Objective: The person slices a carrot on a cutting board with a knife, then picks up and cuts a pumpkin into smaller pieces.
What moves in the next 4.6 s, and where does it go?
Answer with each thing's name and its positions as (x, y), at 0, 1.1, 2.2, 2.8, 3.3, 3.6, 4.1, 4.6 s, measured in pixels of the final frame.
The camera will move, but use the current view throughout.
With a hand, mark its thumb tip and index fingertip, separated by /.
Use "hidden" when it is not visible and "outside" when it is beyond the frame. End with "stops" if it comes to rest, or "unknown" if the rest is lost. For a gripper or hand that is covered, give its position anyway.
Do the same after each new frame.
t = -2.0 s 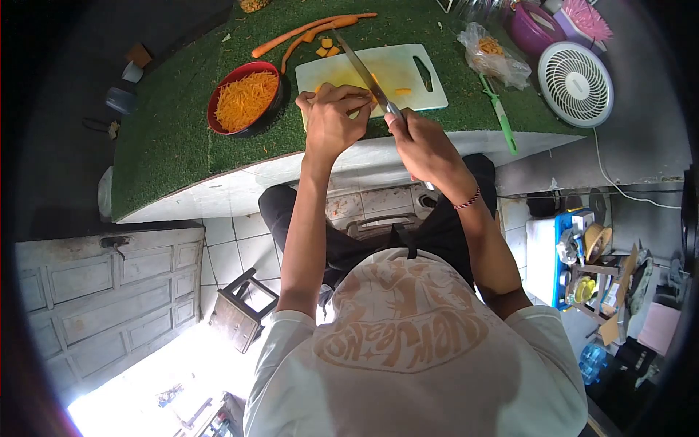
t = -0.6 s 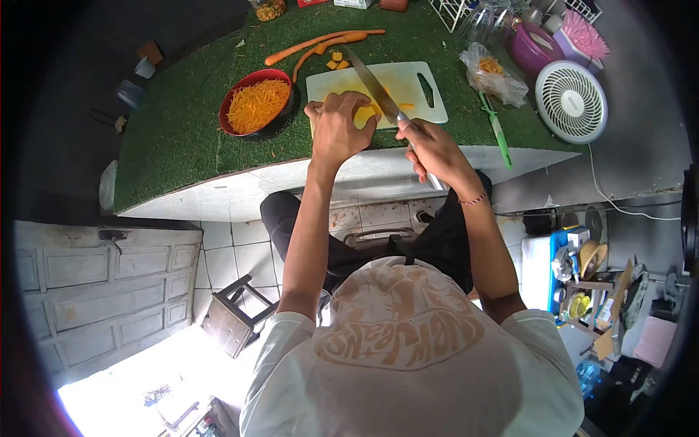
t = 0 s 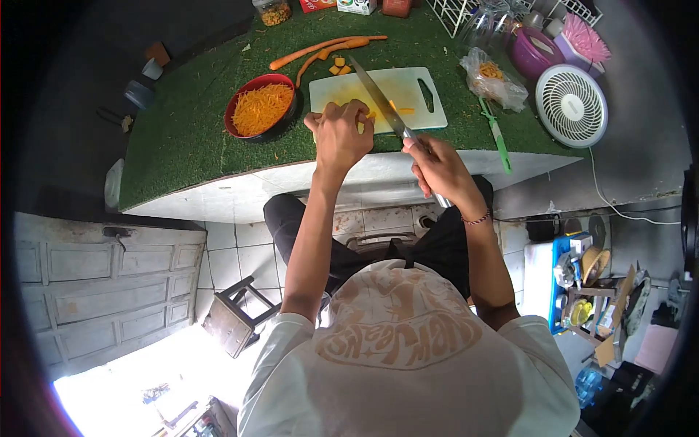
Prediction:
large steel kitchen knife: (400, 127) (385, 125) (386, 125) (392, 123) (398, 122) stops
left hand: (368, 121)/(363, 114) (360, 125)/(359, 117) (361, 122)/(363, 118) (371, 121)/(368, 115) (380, 126)/(370, 111) (381, 123)/(372, 115) (382, 133)/(376, 120) (375, 131)/(378, 128)
right hand: (406, 139)/(406, 157) (392, 134)/(395, 158) (392, 135)/(397, 157) (401, 132)/(397, 151) (410, 130)/(400, 147) (415, 129)/(406, 147) (413, 131)/(404, 148) (411, 133)/(404, 150)

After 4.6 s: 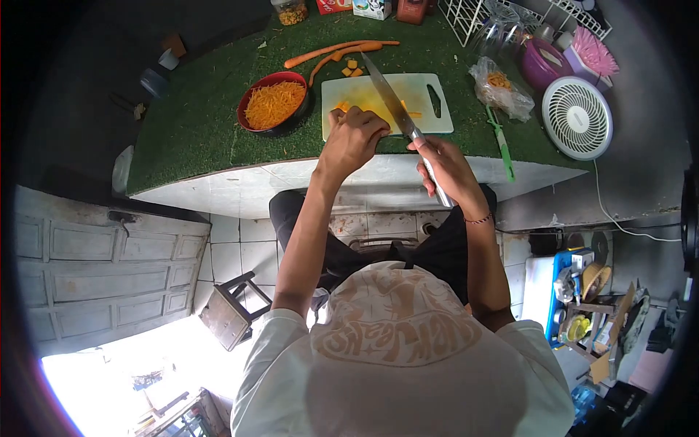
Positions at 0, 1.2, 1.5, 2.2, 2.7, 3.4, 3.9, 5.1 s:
large steel kitchen knife: (406, 126) (396, 128) stops
left hand: (383, 133)/(386, 130) (380, 132)/(378, 123) stops
right hand: (417, 135)/(410, 152) (404, 138)/(398, 153) (401, 138)/(394, 152) (402, 142)/(394, 156) (399, 143)/(401, 165) (393, 136)/(400, 161) (399, 133)/(402, 160) (395, 136)/(408, 161)

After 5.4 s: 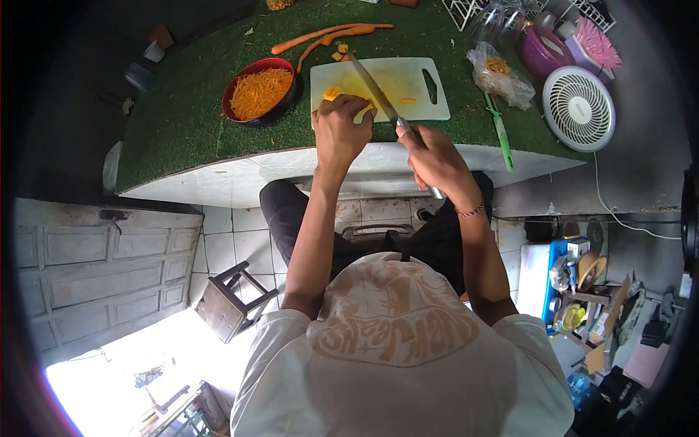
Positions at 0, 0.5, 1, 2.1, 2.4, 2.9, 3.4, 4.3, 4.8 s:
right hand: (401, 126)/(408, 152) (399, 123)/(398, 148) (397, 120)/(391, 143) (396, 122)/(394, 148) (396, 122)/(392, 148) (397, 123)/(395, 148) (395, 119)/(389, 140) (393, 122)/(386, 141) (391, 123)/(390, 148)

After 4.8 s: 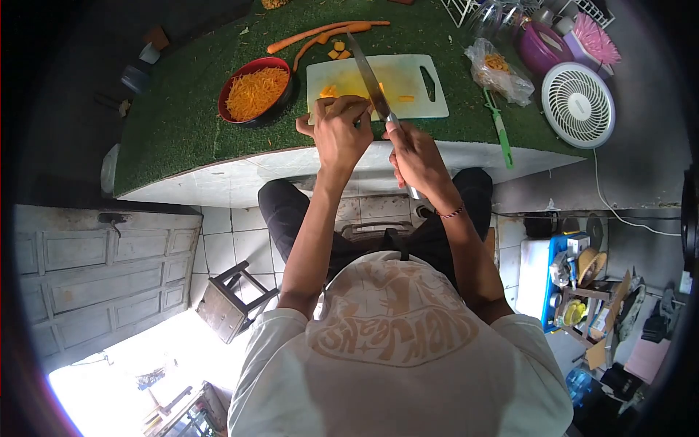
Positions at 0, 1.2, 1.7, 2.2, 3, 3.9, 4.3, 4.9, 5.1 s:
large steel kitchen knife: (386, 113) (390, 119) (393, 112) (372, 112) (374, 110) (437, 121) (438, 131) (412, 102) (409, 100)
bunch of carrot slices: (368, 107) (368, 107) (360, 101) (369, 105) (380, 95) (384, 100) (386, 101) (390, 101) (392, 97)
left hand: (364, 111)/(366, 109) (366, 111)/(367, 107) (356, 112)/(354, 95) (362, 126)/(358, 98) (380, 127)/(376, 97) (387, 108)/(387, 88) (366, 98)/(364, 92) (395, 115)/(394, 104) (393, 114)/(393, 97)
right hand: (389, 122)/(389, 146) (393, 128)/(393, 149) (396, 132)/(411, 143) (379, 146)/(392, 148) (385, 139)/(392, 135) (437, 144)/(444, 151) (445, 149)/(443, 166) (418, 115)/(411, 130) (416, 109)/(410, 126)

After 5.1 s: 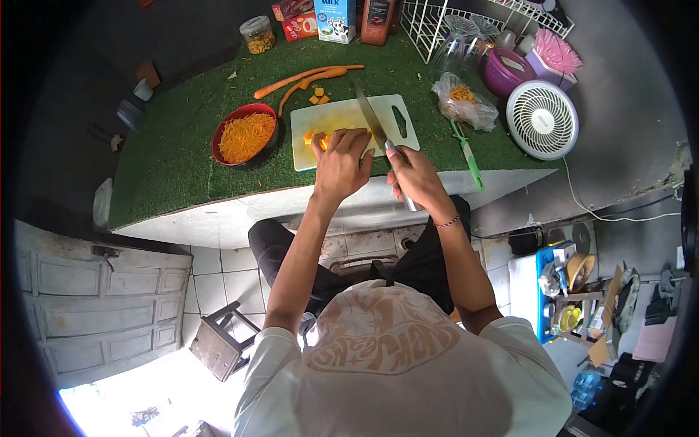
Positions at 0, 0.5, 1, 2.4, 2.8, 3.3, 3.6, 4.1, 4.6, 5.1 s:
right hand: (389, 147)/(385, 162) (391, 165)/(398, 172) (374, 172)/(386, 171) (382, 144)/(390, 156) (373, 163)/(386, 170) (380, 148)/(391, 159) (373, 160)/(386, 167) (376, 151)/(387, 160) (368, 157)/(379, 163) (382, 151)/(389, 167)

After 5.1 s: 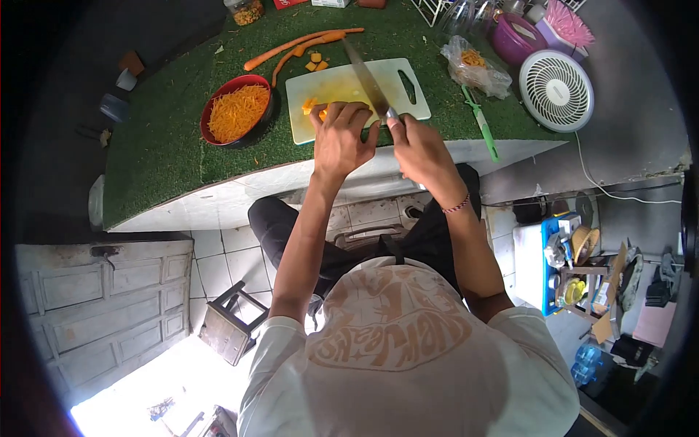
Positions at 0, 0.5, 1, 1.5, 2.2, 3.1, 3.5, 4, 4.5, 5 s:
bunch of carrot slices: hidden (334, 112) (339, 107) (369, 111) (366, 111) stops
left hand: (373, 126)/(371, 114) (334, 119)/(328, 106) (329, 105)/(327, 99) (368, 119)/(367, 114) (363, 123)/(365, 112) (364, 124)/(365, 111) (364, 126)/(364, 110) stops
right hand: (392, 119)/(399, 135) (398, 119)/(402, 138) (392, 130)/(400, 143) (399, 130)/(405, 145) (392, 138)/(401, 150) (386, 124)/(396, 135) (376, 132)/(390, 139) (383, 124)/(395, 135) (375, 113)/(387, 123) (383, 127)/(395, 141)

